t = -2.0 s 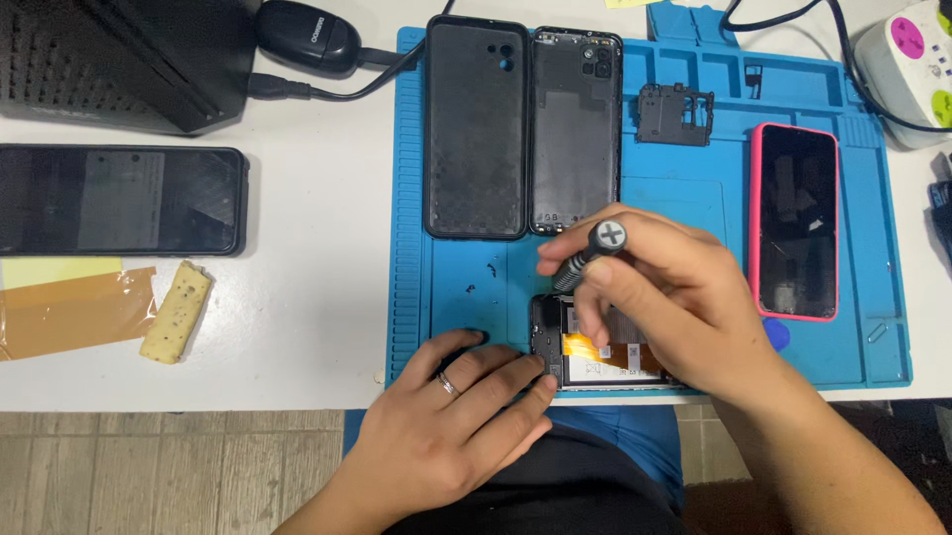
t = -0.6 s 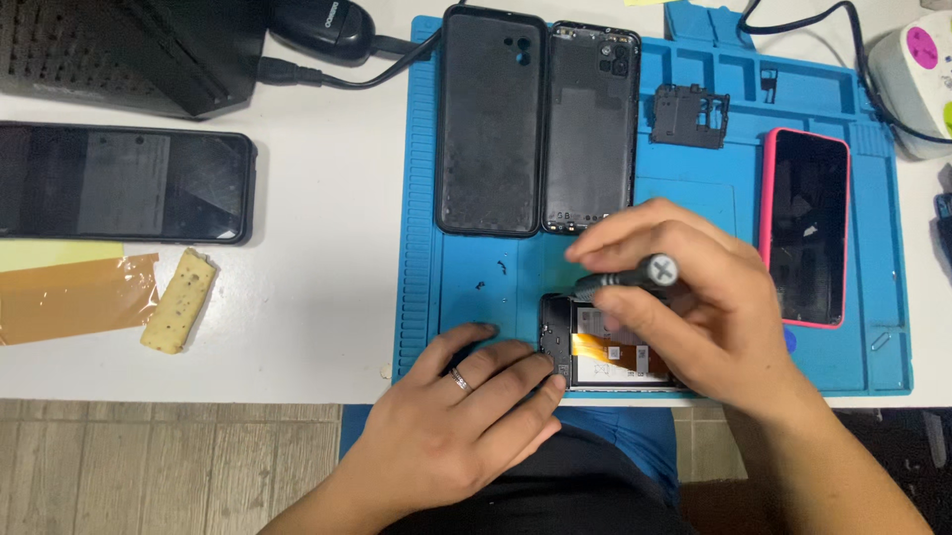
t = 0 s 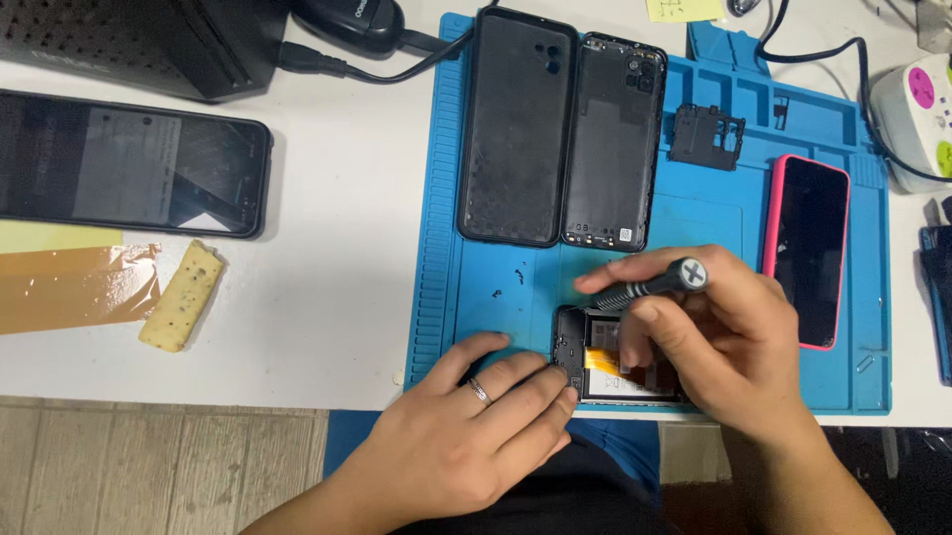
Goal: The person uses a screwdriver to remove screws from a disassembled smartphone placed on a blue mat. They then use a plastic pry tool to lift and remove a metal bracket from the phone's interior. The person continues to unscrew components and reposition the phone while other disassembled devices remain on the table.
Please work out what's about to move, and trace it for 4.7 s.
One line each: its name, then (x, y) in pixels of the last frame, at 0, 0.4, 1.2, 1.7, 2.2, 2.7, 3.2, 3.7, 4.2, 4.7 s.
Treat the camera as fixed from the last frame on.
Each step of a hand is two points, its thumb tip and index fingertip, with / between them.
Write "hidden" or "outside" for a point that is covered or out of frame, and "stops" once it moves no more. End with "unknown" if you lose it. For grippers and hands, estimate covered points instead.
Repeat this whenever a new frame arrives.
black precision screwdriver: (643, 288) (638, 274) (652, 281) (652, 265) (621, 294) (656, 290) (677, 277) (675, 277) (676, 277) (667, 280)
left hand: (575, 427)/(566, 397) (573, 427)/(563, 395) (580, 422)/(573, 399) (586, 423)/(577, 404) (589, 420)/(582, 401) (586, 424)/(582, 407) (589, 422)/(582, 401) stops
right hand: (645, 300)/(614, 260) (632, 289)/(618, 258) (646, 294)/(611, 300) (613, 291)/(610, 272) (579, 305)/(608, 301) (634, 309)/(603, 294) (668, 277)/(655, 275) (660, 283)/(644, 274) (659, 283)/(650, 279) (651, 290)/(632, 265)

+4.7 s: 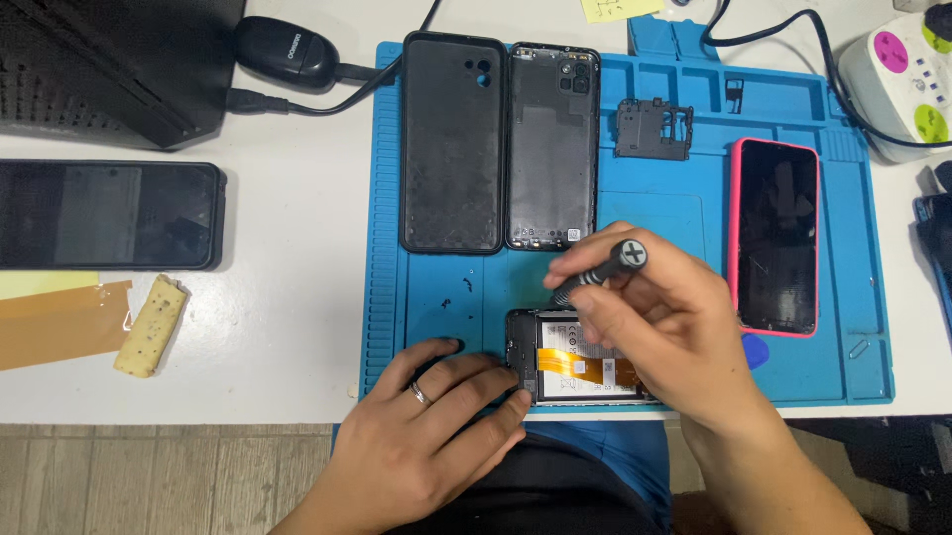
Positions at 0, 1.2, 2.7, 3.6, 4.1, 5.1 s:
black precision screwdriver: (593, 276) (589, 292) (599, 288) (600, 296) (605, 292) (586, 303)
right hand: (579, 288)/(558, 265) (558, 313)/(591, 285) (562, 301)/(602, 307) (579, 299)/(578, 291) (570, 306)/(575, 297) (590, 303)/(557, 312)

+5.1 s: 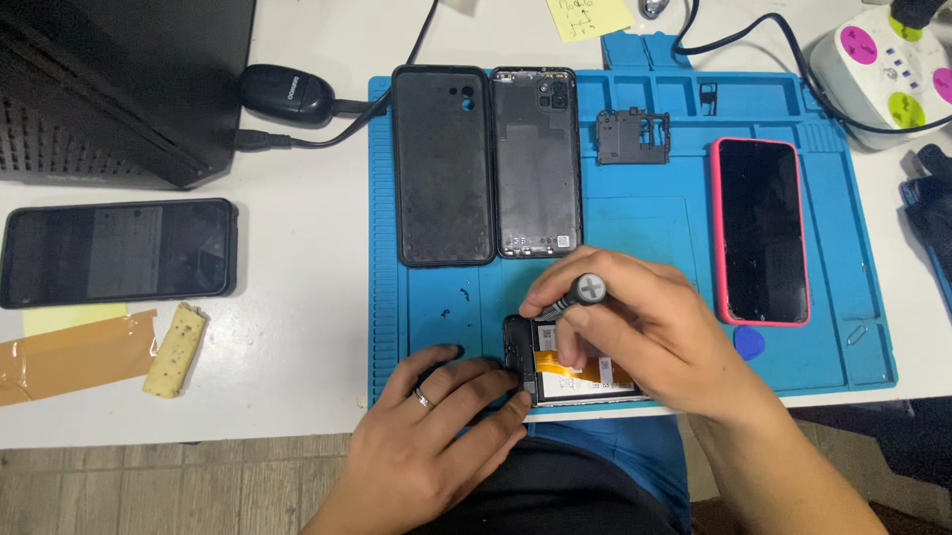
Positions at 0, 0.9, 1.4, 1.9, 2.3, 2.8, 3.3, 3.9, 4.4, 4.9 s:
black precision screwdriver: (567, 302) (587, 296) (572, 294) (622, 274) (565, 308) (562, 316) (543, 329) (548, 334) (536, 339) (522, 357)
right hand: (570, 302)/(541, 312) (542, 305)/(572, 293) (550, 311)/(547, 299) (593, 288)/(593, 273) (554, 329)/(552, 297) (546, 330)/(546, 300) (556, 331)/(522, 329) (522, 353)/(545, 333) (515, 368)/(527, 326) (533, 347)/(498, 344)

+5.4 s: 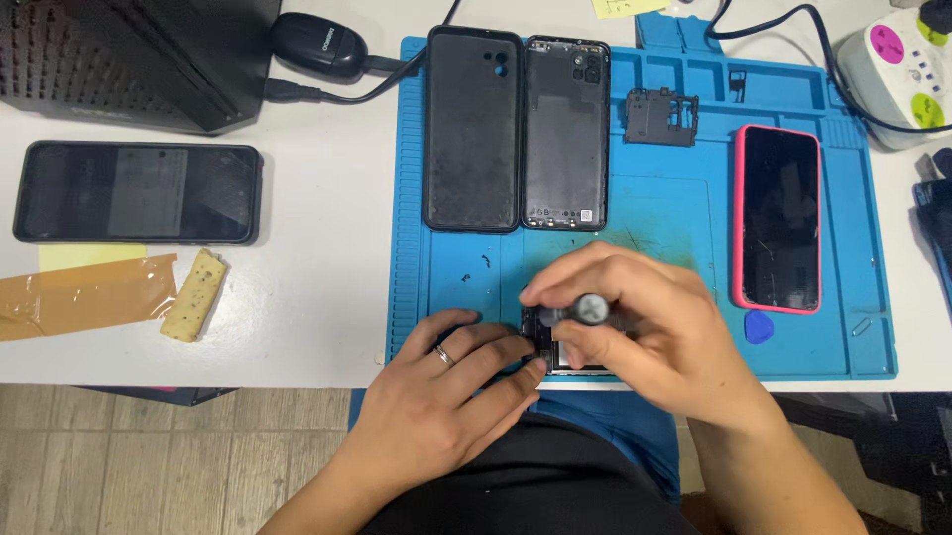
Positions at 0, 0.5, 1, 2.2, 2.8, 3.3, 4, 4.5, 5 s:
black precision screwdriver: (568, 314) (579, 313) (627, 284) (591, 299) (595, 299) (596, 300) (611, 290) (599, 304) (591, 302)
right hand: (567, 313)/(531, 305) (570, 316)/(545, 307) (600, 282)/(617, 284) (612, 298)/(584, 286) (582, 310)/(624, 309) (580, 322)/(606, 290) (587, 307)/(619, 295) (578, 318)/(603, 292) (595, 309)/(568, 280)

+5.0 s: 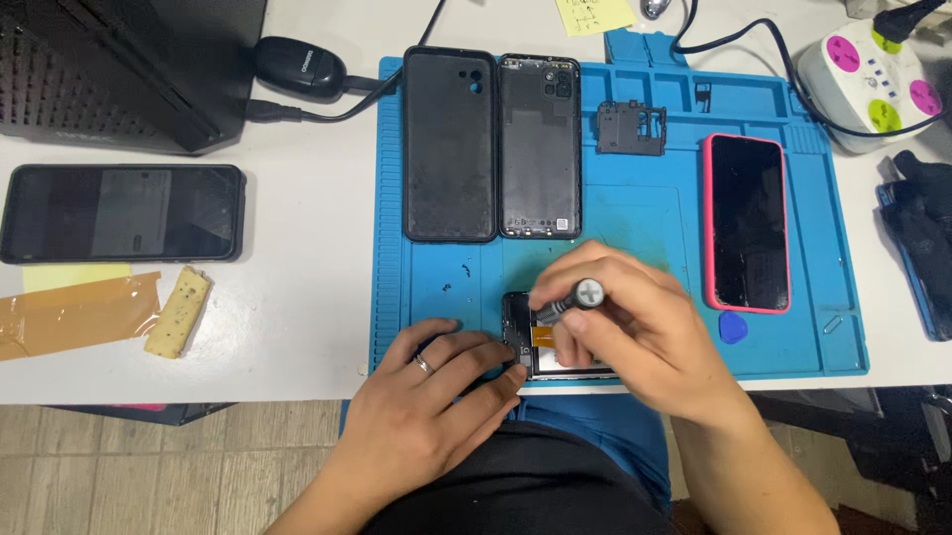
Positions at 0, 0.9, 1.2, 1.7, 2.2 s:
black precision screwdriver: (564, 305) (595, 291) (592, 314) (659, 290) (697, 308)
left hand: (518, 388)/(521, 372) (518, 391)/(517, 376) (515, 393)/(517, 376) (494, 398)/(490, 383) (431, 302)/(430, 295)
right hand: (567, 312)/(541, 284) (544, 308)/(576, 298) (558, 327)/(581, 309) (645, 283)/(658, 277) (706, 297)/(713, 293)

